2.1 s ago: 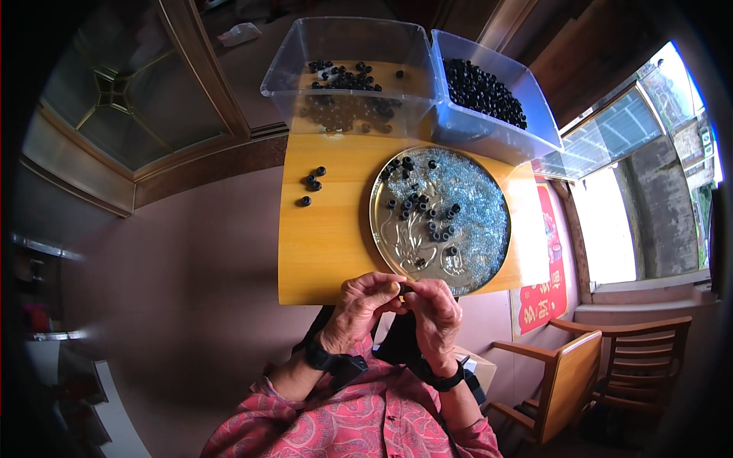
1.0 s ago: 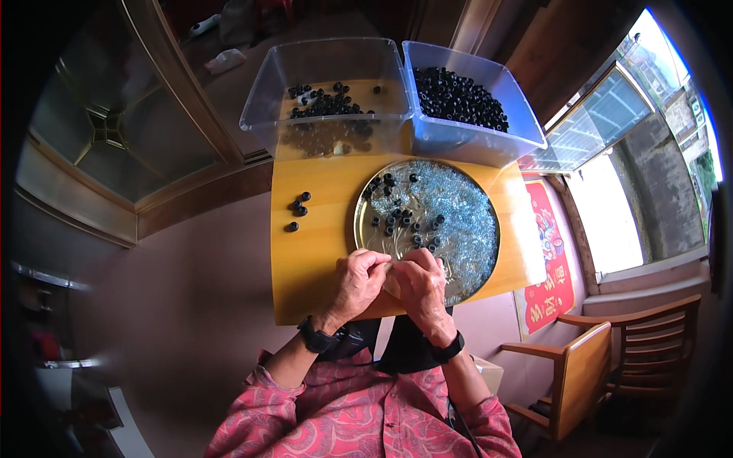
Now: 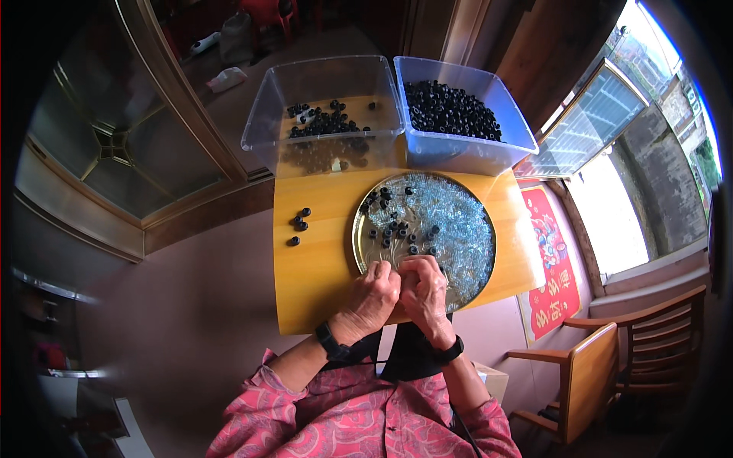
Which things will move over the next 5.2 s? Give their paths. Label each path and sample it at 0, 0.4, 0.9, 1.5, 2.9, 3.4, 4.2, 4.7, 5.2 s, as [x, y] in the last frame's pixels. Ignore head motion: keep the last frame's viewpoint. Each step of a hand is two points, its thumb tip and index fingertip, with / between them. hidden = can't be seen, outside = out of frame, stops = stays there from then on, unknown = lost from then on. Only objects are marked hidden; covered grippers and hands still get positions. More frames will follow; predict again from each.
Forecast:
left hand: [388, 285]/[390, 279] [400, 297]/[400, 279] [401, 295]/[399, 284] [385, 267]/[390, 258] [385, 207]/[387, 207] [396, 222]/[396, 216] [398, 278]/[396, 271] [404, 290]/[405, 282] [421, 296]/[421, 282]
right hand: [405, 272]/[402, 266] [398, 265]/[377, 259] [393, 266]/[379, 259] [410, 274]/[408, 265] outside outside [446, 300]/[449, 297] [439, 286]/[441, 282] [443, 288]/[443, 285]

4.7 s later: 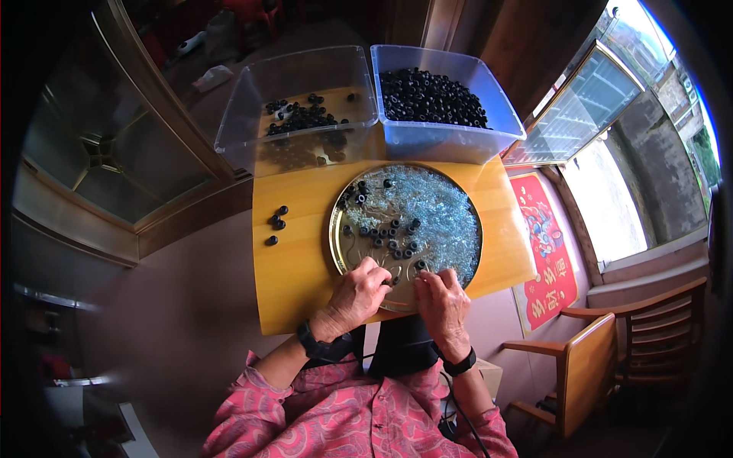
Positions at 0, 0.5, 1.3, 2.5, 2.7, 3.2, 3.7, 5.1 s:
black plastic bead: [347, 230] [347, 230] [347, 230] hidden hidden [364, 258] [383, 295] [362, 315]
left hand: [387, 287]/[387, 279] [403, 293]/[402, 279] [412, 288]/[413, 287] [348, 231]/[347, 227] [349, 230]/[348, 228] [366, 258]/[366, 247] [376, 295]/[386, 281] [361, 312]/[372, 304]
right hand: [423, 282]/[425, 278] [426, 285]/[427, 281] [425, 292]/[423, 292] [436, 297]/[440, 293] [430, 300]/[432, 295] [408, 308]/[410, 302] [400, 303]/[404, 295] [404, 297]/[406, 293]

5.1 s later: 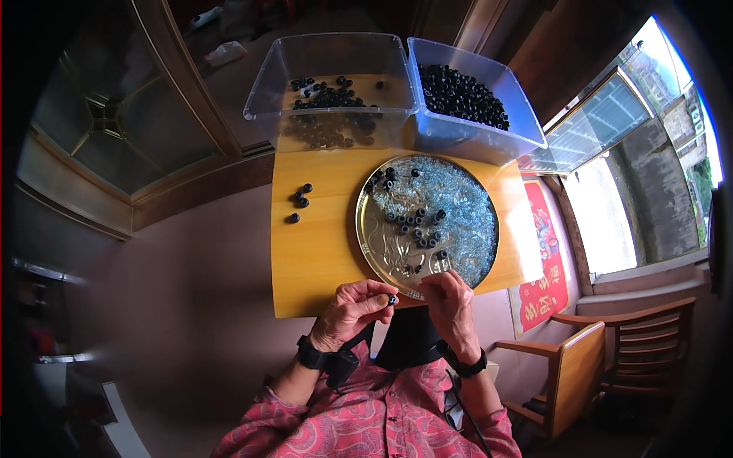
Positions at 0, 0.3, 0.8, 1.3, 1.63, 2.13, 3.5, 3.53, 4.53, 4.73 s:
black plastic bead: [392, 300] [386, 294] [385, 292] [384, 291] [384, 291] [401, 291] [408, 297] stops
small black plastic insert: [417, 269] [417, 269] [417, 269] [418, 275] [419, 280] [421, 288] [420, 290] [419, 290] [427, 290] [426, 291]
right hand: [424, 286]/[426, 282] [420, 277]/[419, 269] [421, 274]/[423, 262] [419, 275]/[419, 263] [421, 278]/[421, 265] [426, 291]/[424, 281] [422, 300]/[426, 288] stops

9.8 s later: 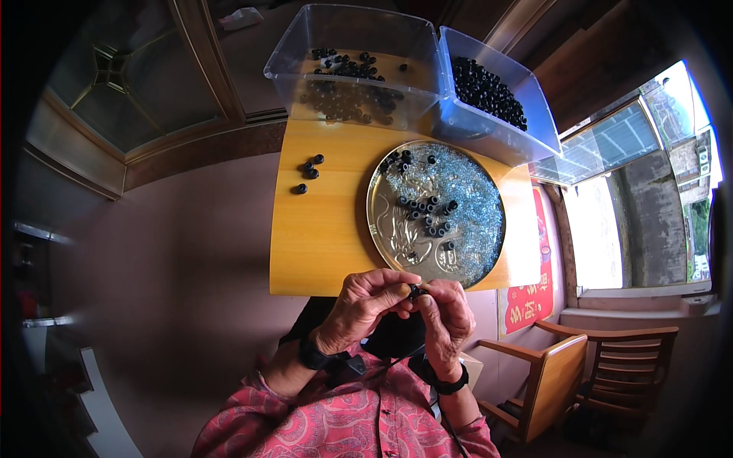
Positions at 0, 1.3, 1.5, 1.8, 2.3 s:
black plastic bead: [413, 291] [407, 290] [403, 292] [395, 294] [391, 298]
left hand: [403, 289]/[415, 279] [399, 290]/[409, 281] [396, 291]/[405, 284] [388, 295]/[395, 287] [383, 300]/[388, 294]
right hand: [422, 298]/[425, 288] [413, 297]/[419, 287] [407, 298]/[414, 287] [399, 302]/[406, 290] [395, 307]/[401, 293]

